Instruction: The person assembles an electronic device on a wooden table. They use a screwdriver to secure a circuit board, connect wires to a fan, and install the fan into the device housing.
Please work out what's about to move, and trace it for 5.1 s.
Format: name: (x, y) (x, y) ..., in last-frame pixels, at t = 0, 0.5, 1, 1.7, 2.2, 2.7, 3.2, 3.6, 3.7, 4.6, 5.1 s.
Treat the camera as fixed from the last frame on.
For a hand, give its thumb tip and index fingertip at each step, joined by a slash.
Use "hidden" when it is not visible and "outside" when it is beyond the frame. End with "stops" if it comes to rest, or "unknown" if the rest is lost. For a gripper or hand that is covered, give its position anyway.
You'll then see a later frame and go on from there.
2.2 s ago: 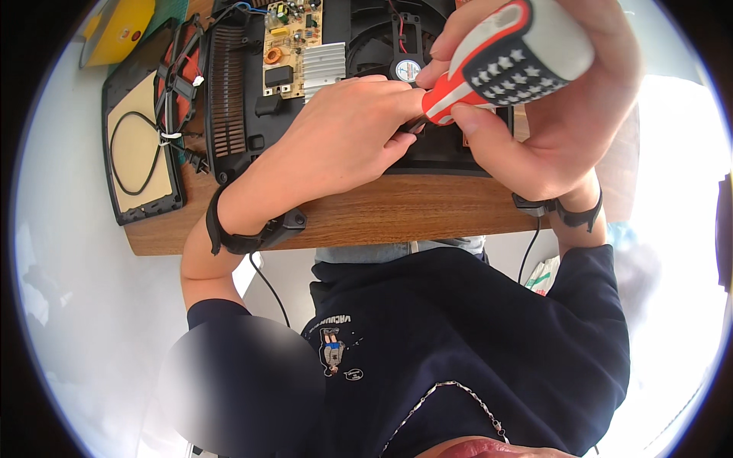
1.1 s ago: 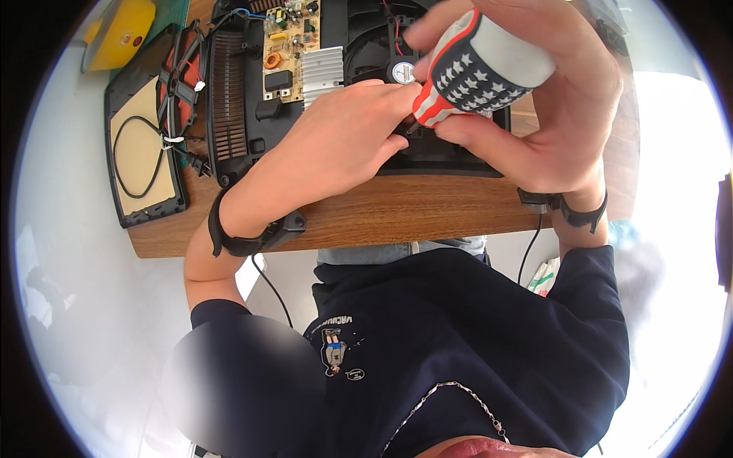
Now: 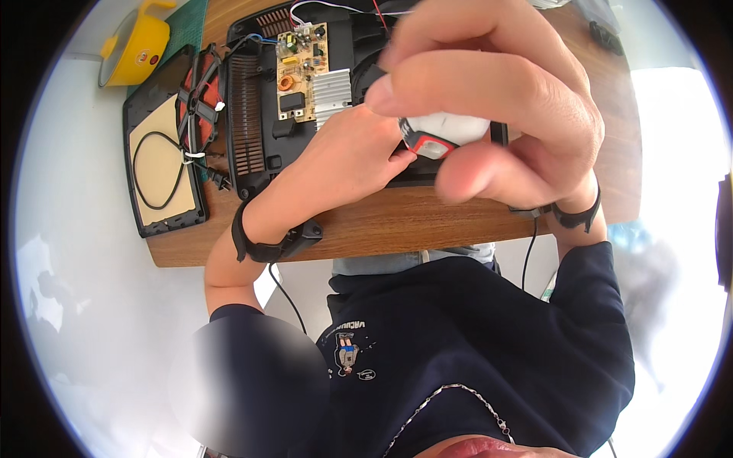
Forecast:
stars-and-stripes screwdriver: (438, 133) (424, 76) (430, 124) (430, 122) (405, 98) (438, 122) (449, 107) (441, 161) (437, 140) (446, 136) (449, 106)
left hand: (415, 155)/(397, 150) (424, 155)/(420, 129) (417, 156)/(421, 125) (406, 156)/(411, 131) (394, 173)/(396, 147) (411, 160)/(405, 137) (410, 168)/(416, 141) (427, 164)/(436, 129) (415, 159)/(421, 126) (405, 157)/(407, 139) (421, 159)/(401, 139)
right hand: (388, 142)/(375, 92) (392, 162)/(399, 121) (384, 167)/(383, 124) (429, 170)/(411, 120) (420, 173)/(392, 121) (443, 166)/(402, 108) (457, 204)/(417, 128) (433, 196)/(392, 117) (425, 196)/(386, 116) (436, 190)/(409, 85) (400, 178)/(376, 64)

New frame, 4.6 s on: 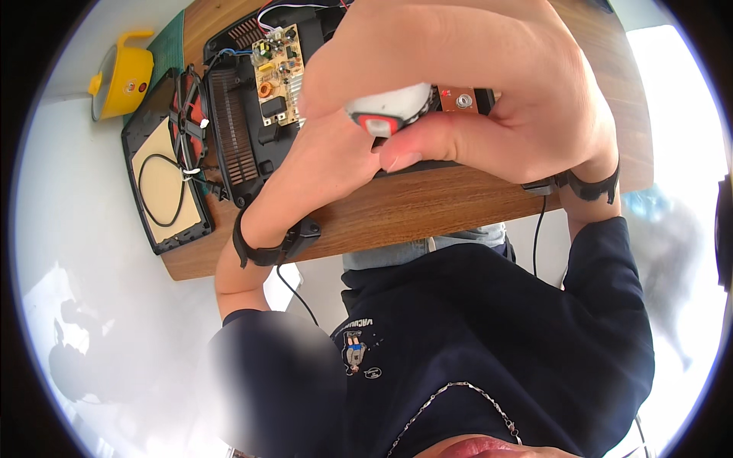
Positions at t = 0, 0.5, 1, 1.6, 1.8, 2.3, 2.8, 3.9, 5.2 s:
stars-and-stripes screwdriver: (387, 111) (387, 78) (393, 80) outside outside hidden hidden hidden hidden
left hand: (393, 144)/(395, 125) (410, 143)/(388, 125) (395, 140)/(390, 125) (386, 149)/(404, 112) (374, 139)/(393, 103) outside outside outside outside
right hand: (393, 173)/(330, 66) (350, 165)/(296, 55) (373, 128)/outside unknown

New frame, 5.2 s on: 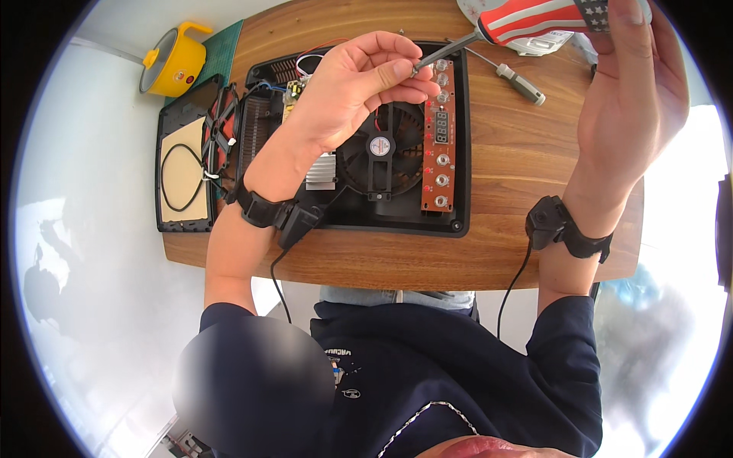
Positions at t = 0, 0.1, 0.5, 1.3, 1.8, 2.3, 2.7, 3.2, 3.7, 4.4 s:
stars-and-stripes screwdriver: (537, 20) (531, 20) (527, 22) (505, 23) (437, 8) (375, 34) (368, 45) (367, 49) (367, 39) (359, 47)
small metal screw: (413, 71) (413, 73) (413, 78) (413, 85) (386, 75) (382, 92) (384, 95) (374, 97) (365, 94) (328, 92)
left hand: (404, 58)/(421, 52) (402, 59)/(417, 57) (407, 67)/(418, 65) (408, 75)/(415, 70) (375, 70)/(391, 58) (374, 88)/(386, 81) (382, 92)/(384, 87) (365, 94)/(366, 79) (383, 191)/(376, 111) (383, 193)/(381, 116)

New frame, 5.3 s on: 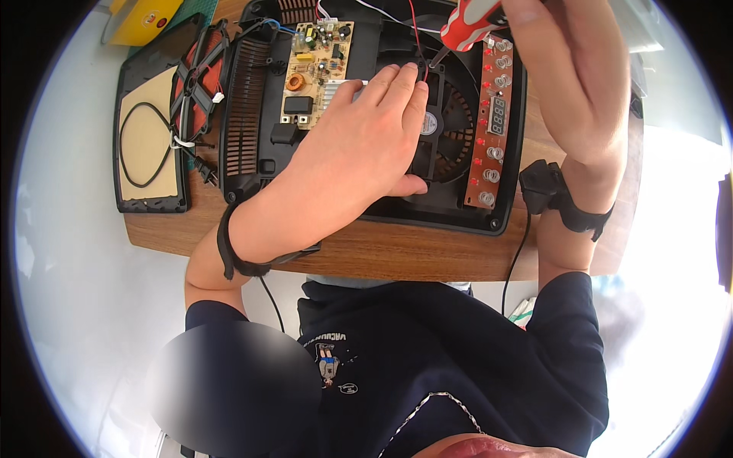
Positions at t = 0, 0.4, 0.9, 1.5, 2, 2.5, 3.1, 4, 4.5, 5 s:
stars-and-stripes screwdriver: (470, 22) (464, 39) (472, 26) (474, 28) (467, 37) (471, 29) (460, 32) (468, 23) (471, 20) (483, 18)

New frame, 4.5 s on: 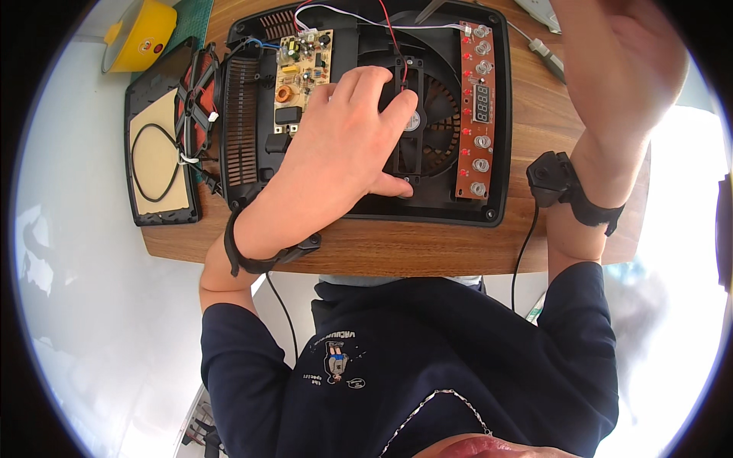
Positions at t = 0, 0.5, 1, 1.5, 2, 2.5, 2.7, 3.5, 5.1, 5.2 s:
stars-and-stripes screwdriver: (432, 9) (440, 4) (439, 5) outside (464, 4) (433, 88) (434, 94) (449, 82) (550, 109) (546, 110)
left hand: (397, 176)/(403, 101) (397, 176)/(406, 101) (390, 175)/(408, 97) (379, 177)/(377, 107) (382, 161)/(373, 101) (310, 96)/(310, 47) (340, 119)/(353, 66) (327, 115)/(330, 77) (319, 114)/(324, 80) (317, 115)/(324, 81)

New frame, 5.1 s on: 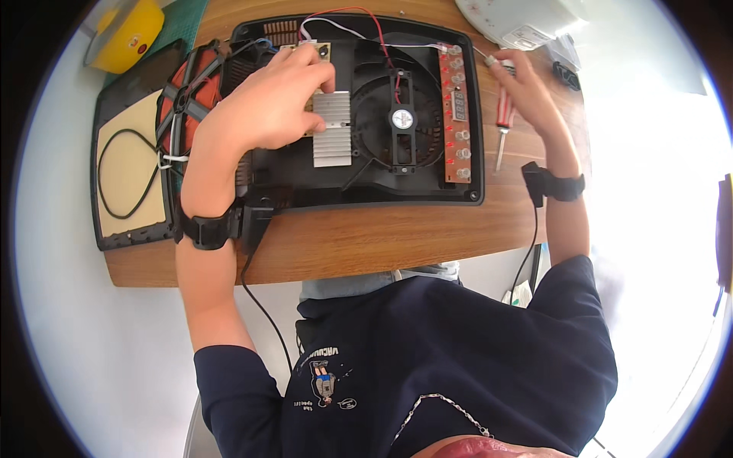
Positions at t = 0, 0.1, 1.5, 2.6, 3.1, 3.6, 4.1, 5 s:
black cooling fan: (402, 119) (402, 119) (404, 117) (402, 117) (400, 118) (401, 118) (394, 132) (391, 132)
right hand: (500, 60)/(503, 55) (491, 65)/(496, 58) (454, 113)/(422, 96) (415, 115)/(370, 91) (451, 97)/(416, 101) (440, 98)/(413, 101) (405, 127)/(382, 115) (418, 134)/(375, 116)

